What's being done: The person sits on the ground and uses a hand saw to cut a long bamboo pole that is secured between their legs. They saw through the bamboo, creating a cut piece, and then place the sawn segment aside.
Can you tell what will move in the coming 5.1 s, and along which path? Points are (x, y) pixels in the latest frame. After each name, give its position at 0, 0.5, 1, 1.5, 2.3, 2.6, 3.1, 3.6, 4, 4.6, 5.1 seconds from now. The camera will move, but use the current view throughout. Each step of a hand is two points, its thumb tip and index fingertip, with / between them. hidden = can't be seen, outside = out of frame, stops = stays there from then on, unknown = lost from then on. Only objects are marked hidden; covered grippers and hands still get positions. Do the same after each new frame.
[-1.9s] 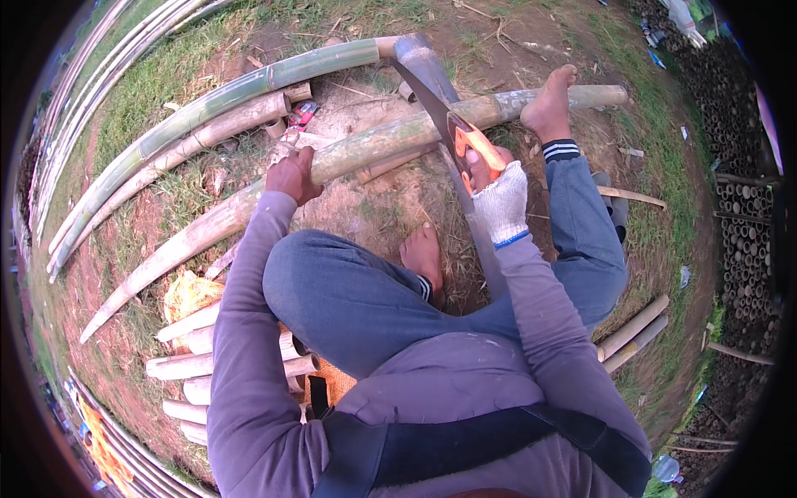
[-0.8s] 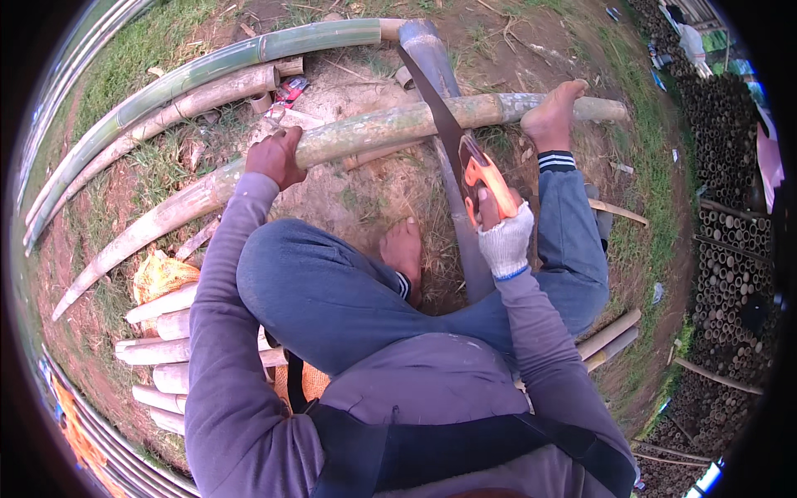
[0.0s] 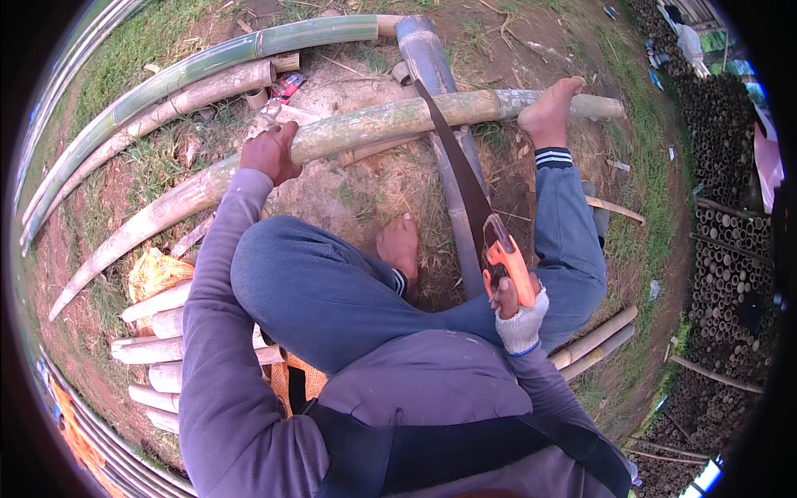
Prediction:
hand saw with orange handle: (477, 203) (465, 183) (461, 167) (452, 134) (455, 132) (468, 188) (466, 180) (460, 163) (443, 111) (450, 137) (434, 108)
right hand: (502, 272)/(501, 276) (489, 255)/(491, 256) (487, 233)/(487, 237) (478, 196)/(481, 204) (481, 188)/(484, 193) (495, 262)/(495, 266) (494, 248)/(495, 254) (486, 225)/(489, 229) (457, 146)/(461, 158) (472, 186)/(478, 192) (449, 142)/(461, 149)

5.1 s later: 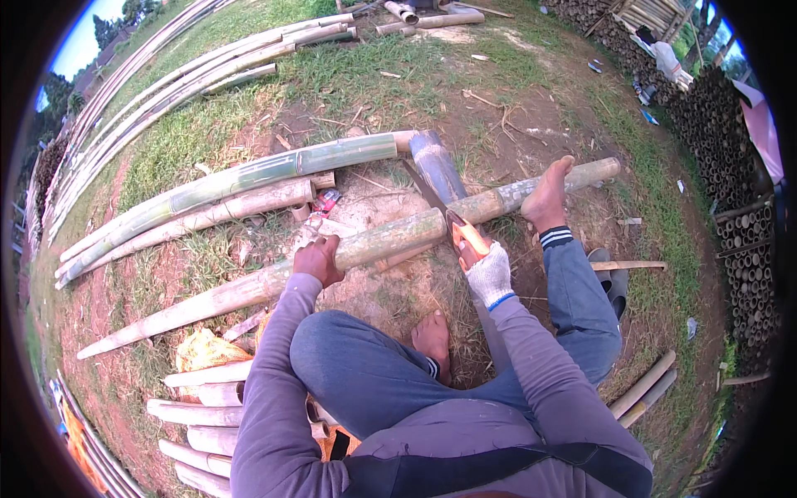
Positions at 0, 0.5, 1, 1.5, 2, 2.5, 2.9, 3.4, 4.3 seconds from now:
right hand: (461, 244)/(473, 248) (457, 243)/(469, 251) (458, 245)/(469, 253) (458, 245)/(468, 248) (459, 245)/(468, 246) (463, 245)/(467, 245) (569, 254)/(586, 255) (581, 255)/(588, 265) (581, 255)/(588, 264)

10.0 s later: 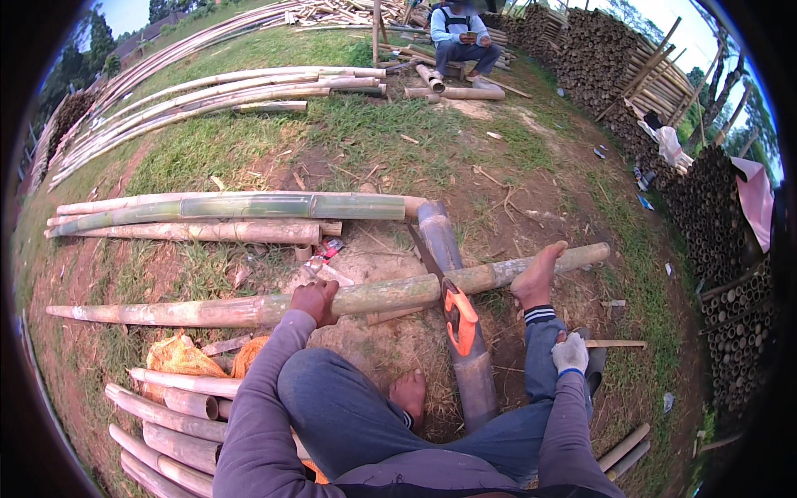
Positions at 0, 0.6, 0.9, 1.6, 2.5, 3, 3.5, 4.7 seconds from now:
right hand: (563, 332)/(569, 341) (563, 332)/(569, 342) (563, 332)/(569, 341) (563, 333)/(569, 342) (562, 333)/(568, 342) (538, 343)/(562, 344) (548, 336)/(561, 341) (449, 323)/(460, 318)

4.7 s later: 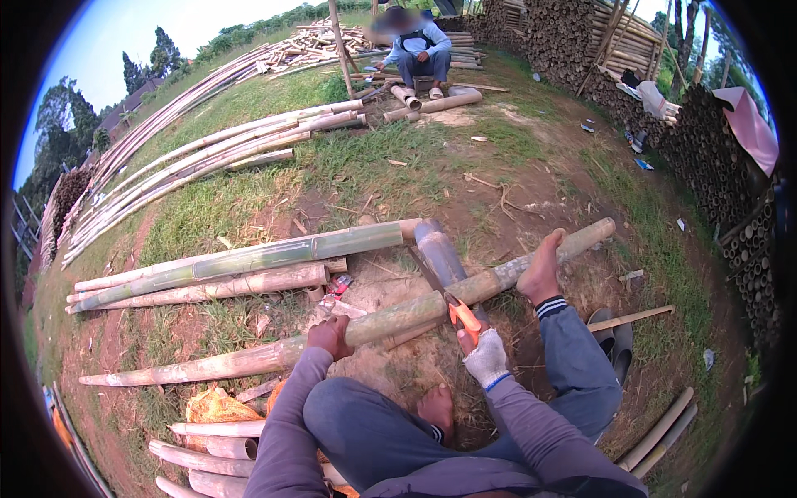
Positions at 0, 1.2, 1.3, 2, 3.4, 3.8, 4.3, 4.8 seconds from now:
right hand: (460, 334)/(471, 327) (452, 330)/(464, 326) (452, 331)/(465, 327) (454, 329)/(467, 319) (686, 362)/(612, 293) (556, 348)/(577, 331) (457, 347)/(475, 323) (449, 325)/(461, 321)

